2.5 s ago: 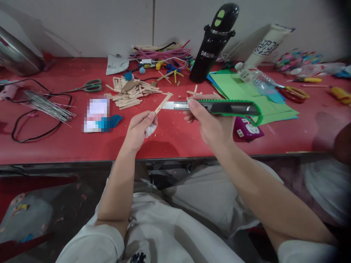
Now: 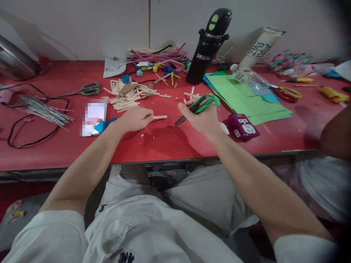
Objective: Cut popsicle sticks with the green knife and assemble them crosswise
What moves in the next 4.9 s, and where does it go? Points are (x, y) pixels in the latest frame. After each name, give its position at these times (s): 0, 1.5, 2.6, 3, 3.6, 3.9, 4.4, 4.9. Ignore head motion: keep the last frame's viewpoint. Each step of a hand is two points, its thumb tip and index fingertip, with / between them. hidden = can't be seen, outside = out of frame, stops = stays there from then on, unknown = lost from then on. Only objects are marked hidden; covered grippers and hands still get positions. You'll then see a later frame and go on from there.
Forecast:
green utility knife: (197, 107) (176, 123) stops
right hand: (179, 105)/(185, 111) (168, 122)/(167, 125) (168, 124)/(168, 126) (169, 125)/(168, 126) (168, 122)/(167, 125) (167, 125)/(166, 125) stops

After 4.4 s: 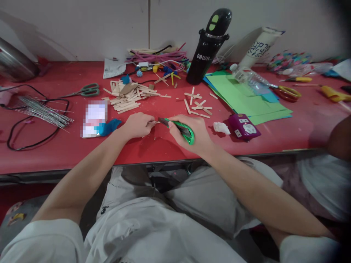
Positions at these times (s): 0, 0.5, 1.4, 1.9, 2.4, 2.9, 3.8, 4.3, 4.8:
green utility knife: (178, 127) (178, 126) (187, 126) (190, 116) (184, 122) stops
wooden popsicle stick: (157, 123) (157, 122) (158, 121) (164, 121) (166, 121) (165, 119) (165, 119) (164, 113) (164, 112)
small crumpled white tissue: hidden hidden hidden (147, 121) (146, 118) (148, 119) (151, 121) (149, 117) (153, 117)
left hand: (154, 123)/(150, 128) (154, 123)/(150, 128) (156, 123)/(152, 127) (159, 123)/(156, 126) (160, 121)/(159, 120) (160, 120)/(157, 125) (163, 120)/(159, 125) (160, 117)/(157, 122) (159, 115)/(154, 121)
right hand: (170, 126)/(170, 127) (170, 126)/(170, 127) (178, 122)/(177, 127) (177, 119)/(177, 112) (183, 118)/(176, 117) (170, 118)/(169, 121) (169, 119)/(170, 122) (172, 112)/(174, 116) (175, 106)/(172, 106)

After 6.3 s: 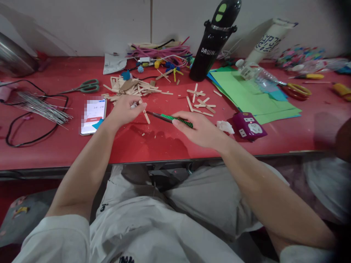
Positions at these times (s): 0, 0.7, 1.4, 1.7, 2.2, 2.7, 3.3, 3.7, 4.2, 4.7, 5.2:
right hand: (172, 122)/(171, 125) (170, 122)/(171, 128) (170, 121)/(171, 130) (169, 122)/(171, 130) (169, 122)/(171, 131) (169, 123)/(169, 130) (171, 124)/(178, 132) stops

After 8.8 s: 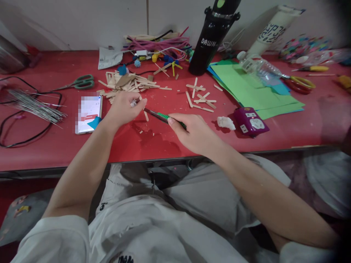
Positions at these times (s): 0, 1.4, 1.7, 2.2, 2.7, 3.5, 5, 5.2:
green utility knife: (167, 118) (171, 126) (173, 117) (171, 117) stops
right hand: (169, 121)/(173, 130) (174, 128)/(183, 137) (176, 119)/(182, 130) (173, 119)/(178, 130) (171, 120)/(180, 129) (174, 119)/(183, 130) (173, 117)/(181, 132) (172, 120)/(179, 131)

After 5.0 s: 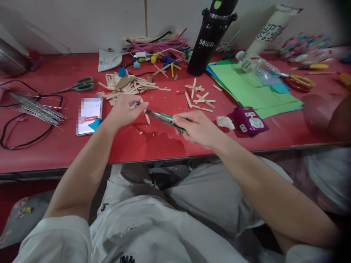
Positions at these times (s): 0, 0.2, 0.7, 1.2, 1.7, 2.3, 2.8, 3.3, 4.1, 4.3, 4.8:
green utility knife: (170, 121) (169, 119) (170, 122) (170, 122) (169, 119) (168, 119) (175, 110) (173, 99) (190, 97) (179, 106) (178, 109)
wooden popsicle stick: (146, 113) (146, 113) (146, 114) (146, 114) (147, 112) (146, 114) (146, 112) (157, 114) (166, 106) (165, 105) (163, 109)
small crumpled white tissue: (134, 106) (133, 106) (134, 105) (134, 105) hidden hidden hidden (141, 117) hidden hidden hidden
left hand: (147, 104)/(138, 112) (146, 104)/(136, 112) (146, 105)/(140, 112) (146, 104)/(138, 112) (144, 102)/(136, 111) (143, 103)/(134, 111) (141, 102)/(136, 111) (153, 106)/(147, 116) (155, 107)/(152, 118) (154, 106)/(151, 118) (158, 110)/(152, 122)
right hand: (172, 117)/(180, 132) (171, 121)/(178, 131) (170, 120)/(180, 133) (171, 121)/(181, 134) (171, 122)/(174, 131) (171, 121)/(173, 130) (168, 120)/(175, 118) (163, 118)/(174, 113) (180, 105)/(186, 101) (179, 115)/(177, 107) (168, 111)/(166, 111)

